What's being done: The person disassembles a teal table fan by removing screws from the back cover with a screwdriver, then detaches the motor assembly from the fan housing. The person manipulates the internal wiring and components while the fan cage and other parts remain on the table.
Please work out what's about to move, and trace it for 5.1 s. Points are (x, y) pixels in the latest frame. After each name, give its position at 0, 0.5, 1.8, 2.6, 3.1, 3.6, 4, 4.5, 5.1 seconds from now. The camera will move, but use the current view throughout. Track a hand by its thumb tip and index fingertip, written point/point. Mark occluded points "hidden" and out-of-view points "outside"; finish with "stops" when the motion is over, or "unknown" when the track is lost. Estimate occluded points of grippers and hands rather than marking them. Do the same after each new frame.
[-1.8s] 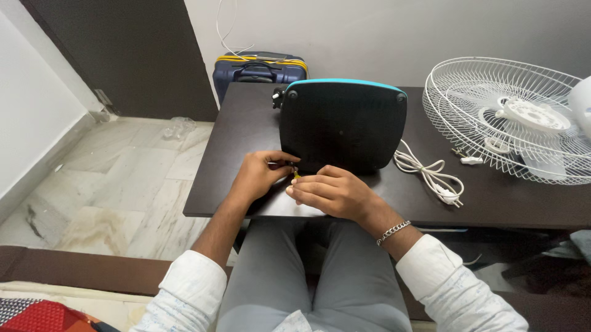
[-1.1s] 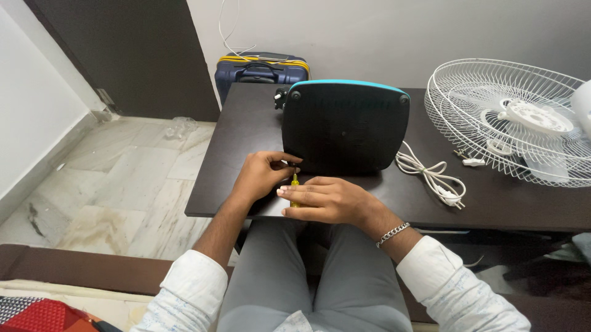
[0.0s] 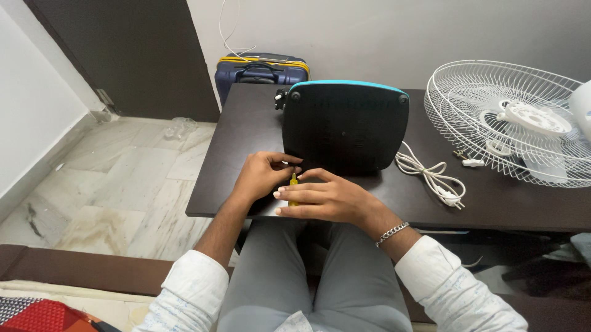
yellow-handled screwdriver: (294, 184) (292, 181) (466, 174) (437, 151) (391, 166) (387, 163) (387, 164) (388, 163) (384, 153)
left hand: (294, 169)/(298, 161) (293, 170)/(297, 160) (364, 151)/(372, 146) (366, 171)/(374, 159) (352, 159)/(352, 145) (348, 161)/(352, 147) stops
right hand: (298, 211)/(281, 211) (295, 201)/(291, 202) (450, 173)/(455, 165) (417, 153)/(421, 144) (377, 170)/(378, 159) (373, 166)/(373, 158) (372, 166)/(373, 157) (373, 165)/(381, 151) (368, 153)/(377, 133)

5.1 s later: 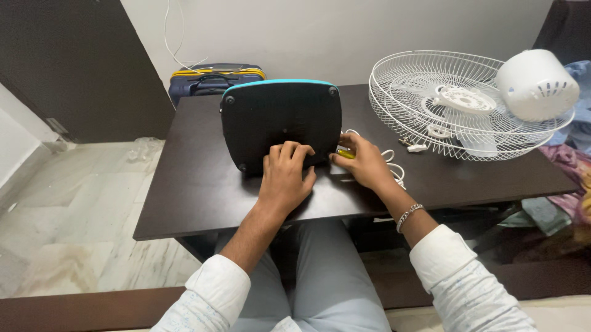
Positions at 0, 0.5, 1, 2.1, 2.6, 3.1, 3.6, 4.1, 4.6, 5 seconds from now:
yellow-handled screwdriver: (345, 154) (340, 154) (334, 165) (341, 166) (337, 166) (335, 167) (334, 165) (333, 166) (337, 161) (344, 161)
teal fan base with black bottom: (282, 125) (278, 126) (274, 129) (269, 129) (268, 130) (266, 128) (267, 129) (269, 129) stops
left hand: (311, 169)/(310, 153) (313, 170)/(314, 152) (319, 172)/(320, 163) (315, 173)/(316, 165) (316, 172)/(315, 166) (314, 173)/(313, 164) (312, 176)/(315, 165) (313, 174)/(312, 166) (315, 173)/(314, 163) (319, 176)/(319, 162)
right hand: (329, 156)/(336, 135) (332, 164)/(335, 146) (325, 172)/(327, 155) (328, 168)/(330, 142) (322, 171)/(327, 144) (319, 172)/(327, 145) (320, 170)/(326, 146) (318, 171)/(329, 147) (324, 169)/(333, 144) (328, 170)/(333, 146)

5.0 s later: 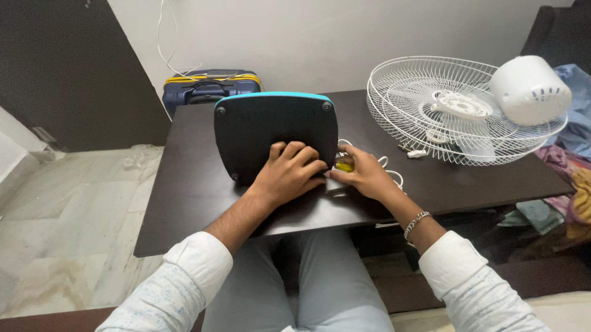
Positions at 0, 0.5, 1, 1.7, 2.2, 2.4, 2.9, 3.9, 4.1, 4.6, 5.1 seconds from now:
yellow-handled screwdriver: (344, 166) (382, 166) (341, 208) (346, 204) (344, 206) (345, 206) (343, 204) (332, 195) (332, 193) stops
left hand: (320, 181)/(320, 167) (321, 180)/(321, 172) (324, 179)/(323, 172) (322, 181)/(321, 174) (322, 181)/(321, 174) (322, 181)/(321, 174) (323, 181)/(322, 173) (323, 178)/(325, 173) (313, 169)/(326, 153) (281, 91)/(263, 79) (280, 93)/(257, 95)
right hand: (329, 175)/(333, 151) (366, 152)/(358, 144) (324, 202)/(336, 197) (333, 196)/(339, 192) (334, 199)/(337, 197) (336, 200)/(338, 198) (335, 200)/(339, 197) (337, 217)/(320, 217) (332, 218)/(319, 213) (334, 215)/(321, 211) (333, 212)/(321, 208)

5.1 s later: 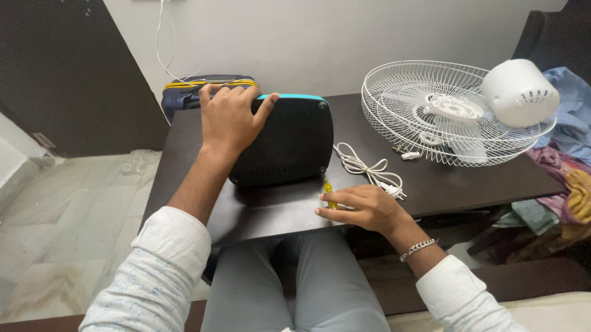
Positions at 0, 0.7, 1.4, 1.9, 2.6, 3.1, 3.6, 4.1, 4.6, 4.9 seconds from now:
right hand: (328, 213)/(317, 209) (335, 204)/(321, 208) (334, 201)/(323, 203) (335, 202)/(322, 203) (335, 199)/(324, 196) (337, 195)/(327, 193) (338, 197)/(327, 198) (339, 202)/(331, 196) (332, 202)/(323, 204) (345, 195)/(331, 191)

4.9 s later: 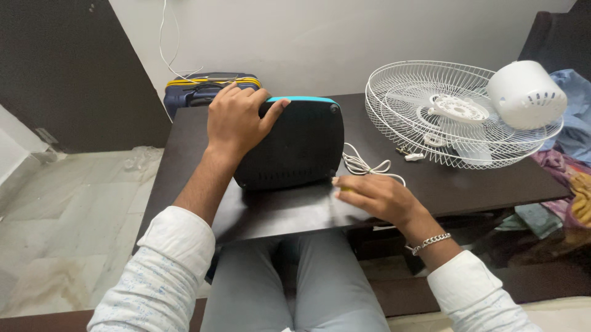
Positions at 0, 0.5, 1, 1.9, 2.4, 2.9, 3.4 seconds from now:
yellow-handled screwdriver: (344, 188) (345, 189) (340, 184) (342, 182) (350, 187) (359, 198) (366, 203)
left hand: (286, 102)/(263, 104) (285, 99)/(261, 103) (285, 99)/(260, 105) (281, 97)/(257, 105) (282, 97)/(257, 104) (283, 100)/(261, 102) (323, 162)/(324, 142)
right hand: (349, 195)/(336, 190) (342, 203)/(346, 199) (346, 207)/(337, 203) (353, 201)/(341, 198) (356, 197)/(355, 195) (353, 203)/(361, 195) (351, 202)/(362, 199)

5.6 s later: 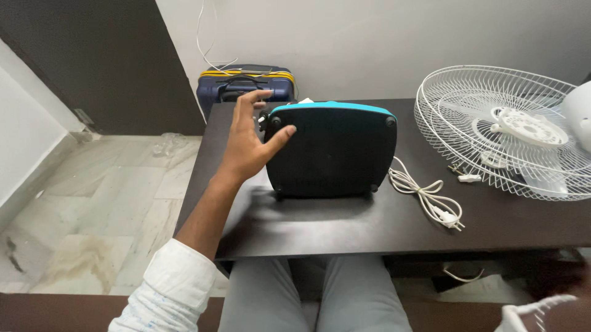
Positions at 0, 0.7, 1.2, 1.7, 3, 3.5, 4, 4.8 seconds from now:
yellow-handled screwdriver: hidden (401, 128) (383, 156) (418, 131) (426, 123) (446, 212) (430, 152) hidden
teal fan base with black bottom: (331, 150) (334, 149) (296, 166) (305, 165) (357, 197) (359, 203) (371, 164) (367, 148)
metal fan motor assembly: (263, 122) (283, 118) (294, 115) (294, 111) (288, 124) (294, 129) (283, 130) (275, 145)
left hand: (292, 129)/(268, 93) (302, 147)/(292, 119) (257, 156)/(263, 119) (266, 155)/(272, 121) (320, 215)/(296, 171) (290, 149)/(294, 102) (288, 153)/(288, 121) (279, 170)/(270, 130)

